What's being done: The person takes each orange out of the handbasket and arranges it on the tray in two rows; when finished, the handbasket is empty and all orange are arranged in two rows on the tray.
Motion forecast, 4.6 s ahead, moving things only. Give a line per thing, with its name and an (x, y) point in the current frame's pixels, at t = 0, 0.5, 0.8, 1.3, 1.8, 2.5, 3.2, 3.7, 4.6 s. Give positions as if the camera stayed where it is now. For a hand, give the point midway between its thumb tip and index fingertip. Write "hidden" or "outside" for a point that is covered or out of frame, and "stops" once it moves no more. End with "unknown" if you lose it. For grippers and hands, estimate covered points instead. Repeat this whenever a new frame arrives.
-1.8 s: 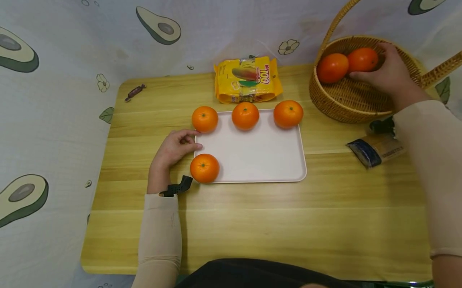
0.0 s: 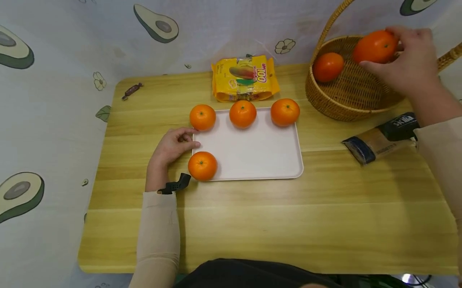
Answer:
orange: (376, 48) (340, 80) (310, 116) (269, 150) (247, 158) (243, 163) stops
right hand: (389, 43) (352, 78) (317, 117) (275, 151) (253, 158) (249, 164) (249, 168) (249, 167) (295, 116)

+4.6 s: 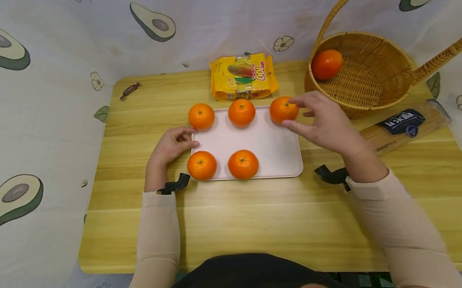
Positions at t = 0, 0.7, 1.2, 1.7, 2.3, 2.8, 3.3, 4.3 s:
orange: (327, 64) (327, 64) (327, 64) (326, 65) (326, 65) (327, 65) (332, 61) (342, 85)
right hand: (295, 114) (355, 50) (343, 52) (345, 48) (344, 51) (342, 52) (349, 47) (356, 78)

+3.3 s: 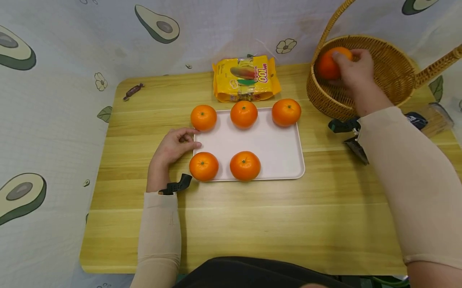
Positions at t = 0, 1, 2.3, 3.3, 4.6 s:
orange: (335, 63) (345, 87) (288, 147) (290, 160) (292, 162)
right hand: (351, 50) (358, 81) (299, 147) (300, 162) (301, 159)

